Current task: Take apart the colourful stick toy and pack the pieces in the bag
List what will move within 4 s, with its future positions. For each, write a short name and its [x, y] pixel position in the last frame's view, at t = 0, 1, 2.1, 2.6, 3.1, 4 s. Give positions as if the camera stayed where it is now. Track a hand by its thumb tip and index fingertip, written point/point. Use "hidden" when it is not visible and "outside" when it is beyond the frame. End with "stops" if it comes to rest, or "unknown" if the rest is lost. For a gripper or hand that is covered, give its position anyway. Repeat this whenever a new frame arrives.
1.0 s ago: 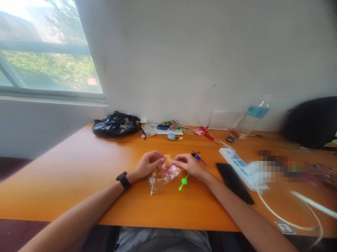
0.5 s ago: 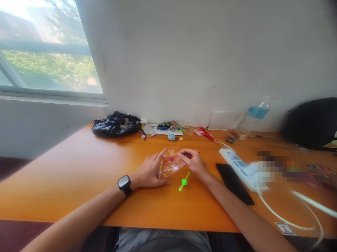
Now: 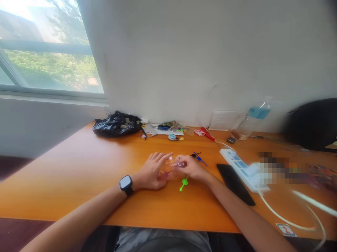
clear plastic bag: [170, 168] [155, 153] [167, 164] [168, 169] [161, 155] [168, 156]
green toy stick: [185, 183] [180, 171] [170, 164] [167, 167] [159, 156] [167, 158]
pink toy stick: hidden hidden hidden hidden [162, 162] [170, 161]
white toy stick: hidden hidden hidden hidden [158, 165] [166, 165]
left hand: [166, 177]/[173, 155] [163, 160]/[159, 145] [166, 167]/[168, 154] [169, 173]/[171, 156] [154, 147]/[156, 148] [164, 156]/[163, 156]
right hand: [172, 168]/[175, 170] [182, 174]/[180, 170] [173, 161]/[174, 163] [171, 165]/[169, 162] [170, 163]/[169, 152] [177, 154]/[179, 156]

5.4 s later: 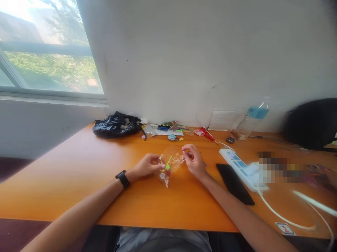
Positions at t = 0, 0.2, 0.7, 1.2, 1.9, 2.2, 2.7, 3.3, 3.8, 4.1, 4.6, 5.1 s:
clear plastic bag: [170, 167] [168, 165] [164, 164] [165, 167] [166, 165] [168, 167] [169, 170] [169, 170] [169, 165] stops
black toy stick: [195, 155] [195, 155] [195, 155] [195, 155] [195, 155] [195, 155] [195, 155] [195, 155] [194, 155] [193, 155] [191, 152] [192, 138]
white toy stick: [163, 176] [161, 174] [154, 171] [155, 172] hidden hidden hidden hidden hidden hidden hidden hidden
left hand: [167, 167]/[166, 166] [167, 161]/[166, 167] [162, 154]/[162, 162] [163, 158]/[162, 158] [167, 178]/[168, 157] [167, 179]/[170, 159] [169, 182]/[172, 160] [168, 184]/[171, 160] [167, 178]/[169, 156] [166, 176]/[167, 155] stops
right hand: [183, 152]/[182, 152] [182, 153]/[180, 154] [176, 173]/[172, 168] [174, 169]/[172, 167] [175, 163]/[178, 160] [176, 164]/[173, 150] [178, 178]/[167, 155] [178, 169]/[170, 151] [187, 145]/[183, 147] [199, 152]/[195, 151] [197, 152]/[195, 155] [196, 143]/[194, 143]

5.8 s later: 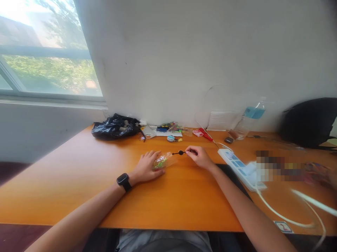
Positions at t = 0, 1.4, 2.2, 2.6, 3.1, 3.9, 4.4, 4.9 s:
clear plastic bag: [163, 161] [166, 168] [166, 169] [166, 164] [166, 164] [166, 165] [166, 165] [165, 167]
green toy stick: [160, 165] [163, 170] [163, 172] [161, 169] stops
black toy stick: [181, 153] [168, 164] [165, 166] [161, 164] [161, 164] [161, 165] [161, 165] hidden
blue toy stick: [197, 159] [197, 159] [197, 159] [197, 159] [191, 159] [182, 158] [175, 164] [165, 169]
left hand: [164, 170]/[163, 154] [167, 179]/[170, 158] [167, 179]/[169, 159] [165, 172]/[166, 156] stops
right hand: [186, 151]/[186, 154] [175, 159]/[176, 160] [172, 163]/[171, 154] [190, 147]/[190, 148] [196, 153]/[194, 153] [185, 148]/[186, 148] [179, 156]/[181, 156] [171, 167]/[171, 167]

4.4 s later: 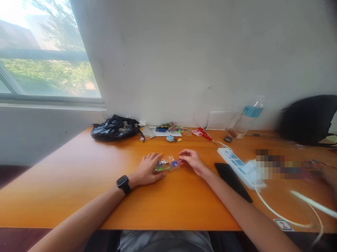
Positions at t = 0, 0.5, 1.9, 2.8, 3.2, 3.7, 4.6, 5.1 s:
clear plastic bag: [166, 165] [164, 168] [164, 162] [169, 157] [168, 163] [174, 159] [165, 176] [167, 177]
green toy stick: [161, 169] [161, 170] [164, 159] [171, 157] [168, 163] [175, 160] [165, 177] [168, 179]
black toy stick: [161, 165] hidden hidden [166, 159] [163, 164] [171, 160] [160, 175] [163, 176]
blue toy stick: [174, 164] [164, 170] [163, 170] [175, 160] [172, 165] [179, 160] [170, 177] [172, 179]
left hand: [165, 173]/[165, 157] [165, 175]/[166, 158] [165, 162]/[159, 160] [167, 167]/[166, 158] [169, 170]/[169, 163] [169, 168]/[169, 164] [161, 156]/[160, 161] [160, 157]/[161, 158]
right hand: [178, 156]/[180, 156] [170, 168]/[170, 167] [167, 165]/[165, 163] [174, 157]/[173, 159] [175, 157]/[174, 158] [180, 151]/[182, 154] [173, 157]/[174, 158] [174, 157]/[173, 159]

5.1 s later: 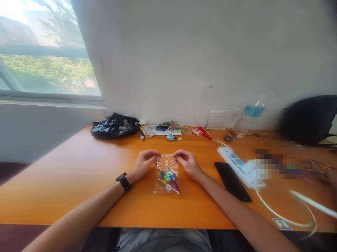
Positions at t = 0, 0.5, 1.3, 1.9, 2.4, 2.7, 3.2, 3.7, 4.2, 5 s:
clear plastic bag: [167, 175] [166, 176] [167, 179] [165, 177] [167, 182] [166, 179] [167, 174] stops
left hand: [160, 156]/[161, 157] [161, 157]/[161, 157] [163, 158]/[160, 161] [163, 159]/[161, 161] [167, 163]/[166, 162] [165, 161]/[161, 164] [162, 159]/[163, 161] [164, 161]/[163, 159] [163, 158]/[161, 164] [165, 159]/[163, 165]
right hand: [174, 156]/[173, 157] [175, 156]/[175, 156] [172, 160]/[172, 160] [175, 158]/[172, 159] [168, 163]/[168, 165] [170, 161]/[170, 162] [174, 159]/[170, 159] [170, 161]/[170, 163] [172, 159]/[171, 162] [170, 161]/[167, 163]

